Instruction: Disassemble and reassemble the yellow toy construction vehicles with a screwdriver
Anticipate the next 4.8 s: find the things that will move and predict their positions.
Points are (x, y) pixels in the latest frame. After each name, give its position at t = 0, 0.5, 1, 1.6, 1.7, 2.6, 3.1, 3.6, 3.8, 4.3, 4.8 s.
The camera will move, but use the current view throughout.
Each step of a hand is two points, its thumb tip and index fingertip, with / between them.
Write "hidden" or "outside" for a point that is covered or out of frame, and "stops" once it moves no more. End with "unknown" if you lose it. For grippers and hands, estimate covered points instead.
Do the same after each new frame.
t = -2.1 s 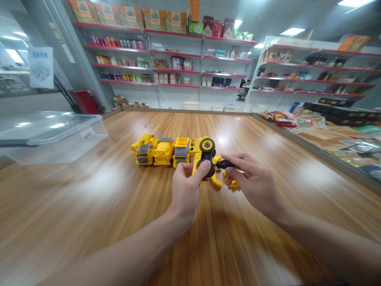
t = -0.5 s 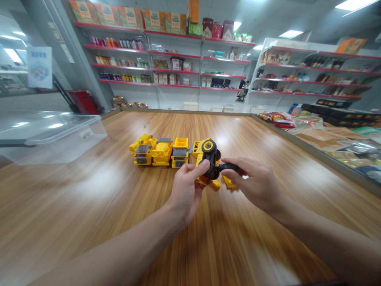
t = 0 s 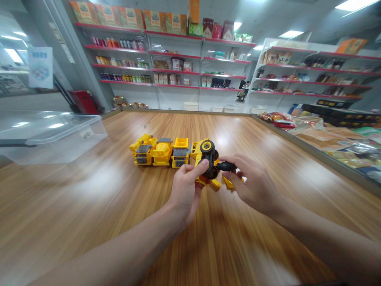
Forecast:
yellow toy truck with gray cab roof: (204, 159) (206, 157) (212, 161) (207, 166) (204, 166) (195, 162) (201, 164) (202, 163) (202, 163) (205, 162) (201, 162)
black screwdriver: (226, 166) (227, 168) (232, 164) (242, 156) (250, 159) (238, 193) (241, 172) (243, 175) (243, 178) (240, 183) (248, 180)
yellow excavator turret base: (230, 183) (230, 183) (230, 183) (230, 183) (230, 183) (230, 183) (228, 174) (216, 171) (215, 173) (215, 179) (212, 178)
left hand: (207, 160)/(204, 168) (213, 164)/(200, 164) (211, 161)/(214, 161) (215, 163)/(215, 159) (214, 164)/(213, 158) (203, 164)/(196, 157) (205, 166)/(202, 159) (207, 162)/(208, 158) (203, 162)/(207, 159) (215, 164)/(216, 158) (211, 164)/(209, 160)
right hand: (226, 173)/(221, 164) (227, 167)/(230, 181) (234, 162)/(226, 163) (244, 147)/(242, 153) (243, 152)/(242, 154) (233, 206)/(231, 199) (232, 177)/(235, 179) (228, 177)/(222, 171) (228, 179)/(220, 174) (225, 188)/(219, 182) (232, 190)/(234, 190)

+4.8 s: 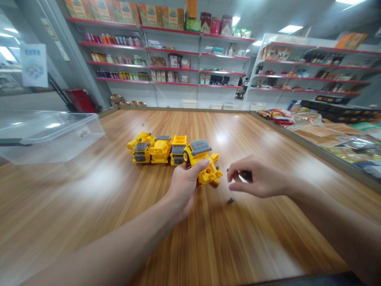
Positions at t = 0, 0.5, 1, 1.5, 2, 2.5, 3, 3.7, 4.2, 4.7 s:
yellow toy truck with gray cab roof: (199, 159) (198, 159) (200, 160) (207, 163) stops
black screwdriver: (246, 176) (237, 187) (239, 167) (238, 173) (240, 158) (232, 167) (229, 166) (228, 171) (226, 173) (226, 173)
yellow excavator turret base: (210, 173) (208, 174) (209, 175) (215, 183) (215, 180) (216, 183) (215, 182) (213, 182) stops
gray plastic screw: (230, 201) (227, 197) (224, 191) (219, 185) (214, 177) stops
left hand: (209, 160)/(207, 157) (207, 160)/(205, 156) (209, 161)/(207, 156) (217, 167)/(217, 162) (215, 165)/(214, 156) (219, 165)/(220, 160) (218, 166)/(217, 158) (217, 164)/(216, 158) stops
right hand: (231, 186)/(232, 186) (232, 201)/(225, 200) (227, 178)/(226, 179) (221, 179)/(220, 180) (238, 159)/(232, 153) (227, 175)/(224, 164) (232, 172)/(223, 156) (232, 176)/(222, 165) stops

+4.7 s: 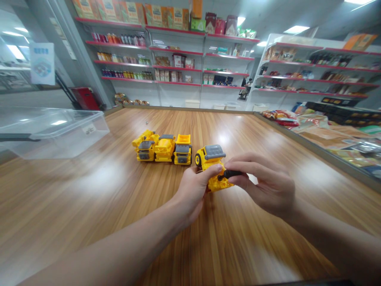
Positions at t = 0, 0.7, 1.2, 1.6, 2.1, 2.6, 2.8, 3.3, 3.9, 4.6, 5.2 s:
right hand: (237, 178)/(228, 166) (238, 179)/(228, 163) (236, 179)/(229, 165) (236, 178)/(227, 163) (235, 175)/(228, 159) (231, 181)/(223, 164) (232, 180)/(222, 163) (232, 179)/(223, 164) (231, 179)/(223, 163) (235, 179)/(225, 166) (234, 179)/(225, 166)

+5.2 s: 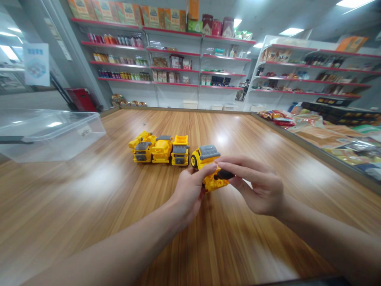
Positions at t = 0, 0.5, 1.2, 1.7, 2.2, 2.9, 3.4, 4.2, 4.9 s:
yellow toy truck with gray cab roof: (207, 161) (208, 162) (192, 155) (194, 158) (195, 162) (200, 167) (200, 168) (203, 171) (199, 170)
black screwdriver: (224, 174) (226, 172) (228, 174) (228, 170) (251, 176) (240, 170) (236, 173) stops
yellow excavator turret base: (214, 182) (216, 183) (200, 164) (203, 168) (207, 172) (210, 179) stops
yellow excavator arm with bucket: hidden hidden (215, 165) (216, 170) (231, 141) (226, 150) (218, 154) (215, 152) (213, 152)
left hand: (217, 164)/(217, 159) (217, 165)/(217, 158) (191, 147)/(199, 154) (196, 149)/(202, 153) (199, 151)/(201, 157) (205, 155)/(210, 164) (206, 157)/(209, 166) (204, 158)/(214, 166) (202, 158)/(210, 164)
right hand: (231, 180)/(220, 166) (227, 176)/(222, 168) (217, 174)/(216, 172) (219, 171)/(217, 166) (233, 155)/(231, 157) (226, 176)/(223, 174) (223, 177)/(225, 179) (222, 174)/(216, 174) (221, 172)/(213, 175)

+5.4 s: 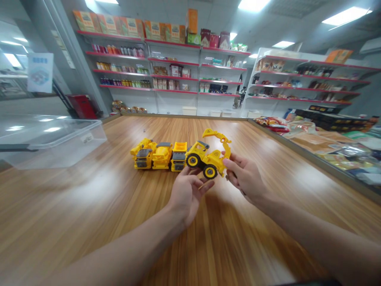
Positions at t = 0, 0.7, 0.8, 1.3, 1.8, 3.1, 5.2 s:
yellow toy truck with gray cab roof: (203, 160) (209, 201) (210, 205) (210, 208) (210, 215) (214, 216) hidden
black screwdriver: (232, 176) (232, 172) (233, 169) (234, 172) (238, 174) (233, 163) (233, 169)
yellow excavator turret base: (216, 161) (221, 185) (219, 186) (219, 187) (220, 193) (215, 190) hidden
yellow excavator arm with bucket: (223, 140) (211, 175) (210, 182) (210, 185) (210, 192) (213, 193) hidden
gray plastic screw: hidden hidden hidden (225, 177) (219, 179) (216, 175) hidden
left hand: (205, 181)/(202, 163) (196, 174)/(195, 179) (199, 173)/(197, 177) (219, 181)/(217, 174) (224, 184)/(220, 182) (219, 185)/(219, 180) unknown
right hand: (224, 162)/(221, 159) (220, 174)/(214, 169) (222, 168)/(216, 163) (226, 177)/(224, 177) (222, 181)/(223, 181) (229, 159)/(228, 157) (227, 171)/(226, 168)

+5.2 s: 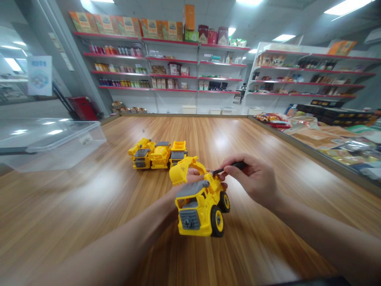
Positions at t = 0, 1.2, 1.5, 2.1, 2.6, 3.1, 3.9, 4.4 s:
black screwdriver: (232, 167) (228, 177) (229, 178) (229, 177) (230, 179) (228, 178) (228, 168) (227, 171)
right hand: (226, 169)/(224, 166) (219, 178)/(218, 181) (220, 181)/(218, 179) (220, 180)/(218, 181) (220, 182)/(218, 179) (218, 180)/(218, 181) (225, 173)/(222, 170) (225, 175)/(220, 177)

